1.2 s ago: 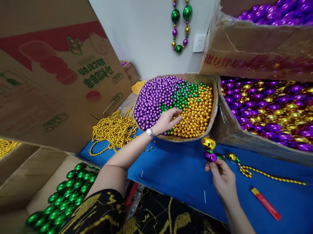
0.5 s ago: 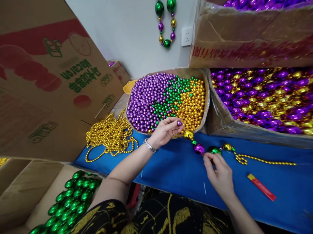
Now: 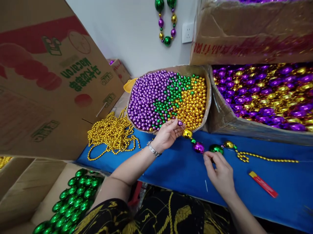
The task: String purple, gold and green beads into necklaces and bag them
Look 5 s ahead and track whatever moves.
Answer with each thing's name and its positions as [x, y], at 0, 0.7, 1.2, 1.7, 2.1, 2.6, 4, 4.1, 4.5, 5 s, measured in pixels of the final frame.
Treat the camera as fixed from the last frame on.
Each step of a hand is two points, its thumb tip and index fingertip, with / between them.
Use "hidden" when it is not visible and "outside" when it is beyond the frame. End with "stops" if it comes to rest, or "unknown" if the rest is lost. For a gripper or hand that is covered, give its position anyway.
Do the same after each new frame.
beaded necklace strand: [216, 150] [216, 150] [217, 149] [215, 154] [218, 155] [203, 143] [195, 147] [195, 148] [193, 146] [194, 145]
long beading needle: [203, 153] [205, 155] [203, 148] [190, 146] [197, 141] hidden [190, 155] [182, 156] [181, 158] [178, 158]
small purple bead: [180, 123] [185, 132] hidden hidden hidden hidden [186, 154] stops
left hand: [179, 119]/[180, 122] [187, 132]/[184, 128] [196, 144]/[197, 143] [187, 144]/[188, 144] [200, 169]/[203, 152] [187, 150]/[193, 150] unknown
right hand: [206, 157]/[204, 155] [205, 159]/[205, 155] [206, 152]/[206, 143] [196, 153]/[192, 149] [196, 153]/[191, 152] outside [202, 174]/[197, 168] [194, 175]/[189, 170] [195, 177]/[189, 171] [195, 174]/[190, 169]

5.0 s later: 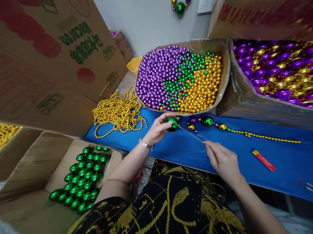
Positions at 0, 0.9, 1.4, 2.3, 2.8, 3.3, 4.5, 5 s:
long beading needle: [191, 134] [194, 137] [196, 140] [197, 141] [197, 140] [197, 141] [204, 143] [205, 124]
large green bead: [172, 124] [180, 129] [185, 131] [184, 131] [184, 131] [184, 131] [199, 137] [210, 135]
left hand: [172, 122]/[176, 115] [183, 134]/[184, 120] [192, 142]/[186, 122] [192, 144]/[188, 123] [191, 142]/[187, 122] [191, 142]/[187, 122] [195, 144]/[199, 119] [185, 101]/[186, 103]
right hand: [207, 148]/[203, 143] [205, 146]/[200, 142] [203, 147]/[197, 141] [202, 147]/[198, 144] [201, 146]/[197, 144] [201, 146]/[197, 144] [203, 146]/[201, 147] [214, 145]/[212, 146]

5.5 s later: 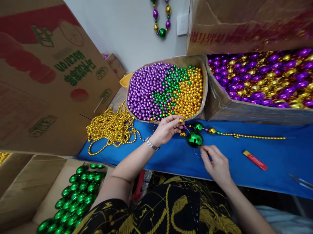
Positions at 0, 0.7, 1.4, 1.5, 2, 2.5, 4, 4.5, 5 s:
beaded necklace strand: [198, 127] [198, 127] [205, 123] [206, 123] [201, 124] [198, 125] stops
long beading needle: [188, 131] [203, 149] [207, 131] [212, 130] [203, 126] [196, 129] [190, 128] [188, 128] [187, 129]
large green bead: [195, 140] [198, 148] [215, 136] [214, 136] [212, 138] [208, 140] stops
small gold bead: [181, 120] [196, 142] hidden hidden hidden hidden hidden hidden hidden
purple oval bead: hidden hidden hidden hidden [195, 102] [187, 112] [197, 137] stops
small green bead: hidden hidden hidden hidden hidden hidden [173, 105] [178, 115] [181, 119]
left hand: [180, 119]/[183, 119] [197, 141]/[197, 141] [235, 96]/[237, 94] [234, 96]/[237, 95] [193, 98]/[194, 97] [188, 112]/[189, 106] [174, 109]/[176, 107] [178, 114]/[179, 111] [181, 119]/[181, 116]
right hand: [202, 151]/[199, 149] [207, 151]/[204, 146] [212, 140]/[204, 136] [213, 140]/[207, 133] [208, 145]/[204, 134] [203, 146]/[198, 136] [201, 146]/[196, 140] stops

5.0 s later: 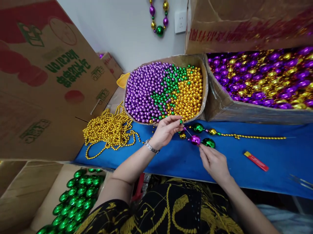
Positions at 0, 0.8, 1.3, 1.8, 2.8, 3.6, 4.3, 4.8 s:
beaded necklace strand: [198, 128] [207, 126] [208, 127] [202, 128] stops
long beading needle: [188, 131] [213, 128] [224, 123] [198, 125] [206, 141] [208, 143] stops
large green bead: [208, 144] [216, 143] [218, 142] [212, 142] hidden [203, 138] [211, 142] [212, 142]
purple oval bead: [195, 140] [222, 138] [230, 137] [207, 137] [203, 137] [205, 139] [202, 139] [202, 140]
small green bead: [181, 122] [217, 133] [227, 130] [202, 131] [199, 131] [202, 133] [197, 133] [198, 133]
gold oval bead: hidden hidden [240, 85] [196, 110] [193, 124] [198, 126] [191, 125] [192, 125]
left hand: [181, 122]/[181, 118] [249, 90]/[256, 90] [242, 94]/[257, 81] [196, 109]/[201, 103] [197, 129]/[192, 112] [171, 108]/[174, 109] [186, 113]/[188, 112] [186, 113]/[188, 113]
right hand: [200, 150]/[197, 145] [225, 146]/[219, 143] [231, 146]/[227, 142] [211, 148]/[207, 142] [208, 146]/[205, 143] [208, 147]/[207, 146] stops

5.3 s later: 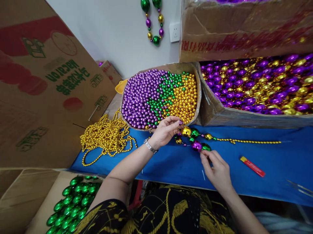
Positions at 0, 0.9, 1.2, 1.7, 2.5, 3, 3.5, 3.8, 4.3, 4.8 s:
beaded necklace strand: [195, 133] [200, 136] [201, 137] [199, 136] [194, 134] [194, 134] [192, 134] [204, 143] [193, 135] [180, 136]
long beading needle: [201, 151] hidden hidden hidden [197, 152] [198, 152] [195, 147] [203, 149] outside outside
large green bead: [205, 148] hidden hidden [202, 152] [205, 150] [205, 150] [202, 149] [204, 151] [193, 147] [158, 139]
purple oval bead: [197, 146] [202, 149] [203, 149] [204, 147] [194, 146] [195, 147] [194, 152] hidden hidden hidden
small green bead: [192, 140] [201, 143] [204, 144] [200, 141] [190, 141] [190, 142] hidden hidden hidden hidden
gold oval bead: [186, 132] [199, 136] [203, 137] [197, 134] [184, 134] [184, 135] [193, 152] [197, 164] [179, 157] [169, 154]
small purple bead: [181, 122] [265, 198] hidden hidden hidden hidden hidden hidden hidden hidden
small purple bead: hidden hidden hidden hidden [176, 124] [177, 127] [189, 152] [195, 157] [208, 168] [173, 155]
left hand: [180, 123]/[179, 120] [250, 193]/[278, 201] outside [161, 112]/[162, 113] [176, 122]/[177, 121] [177, 125]/[178, 124] [192, 150]/[193, 149] [201, 149]/[203, 148] [212, 172]/[214, 173] [172, 160]/[172, 150]

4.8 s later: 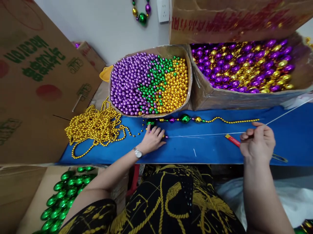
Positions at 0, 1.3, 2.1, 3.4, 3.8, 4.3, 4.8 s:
long beading needle: [284, 114] [197, 132] [168, 135] [175, 138] [177, 140] [166, 127] [162, 124]
large green bead: hidden [62, 179] [149, 129] [162, 130] [166, 134] [177, 134] [173, 133]
left hand: [166, 142]/[166, 135] [86, 172]/[78, 171] [151, 131]/[153, 122] [170, 139]/[159, 120] [170, 143]/[162, 120] [143, 115]/[145, 117] [146, 114]/[149, 111]
right hand: [260, 122]/[256, 126] [196, 138]/[191, 131] [184, 145]/[180, 141] [182, 144]/[178, 141] [182, 144]/[177, 141] [185, 142]/[180, 140] [182, 141]/[177, 140]

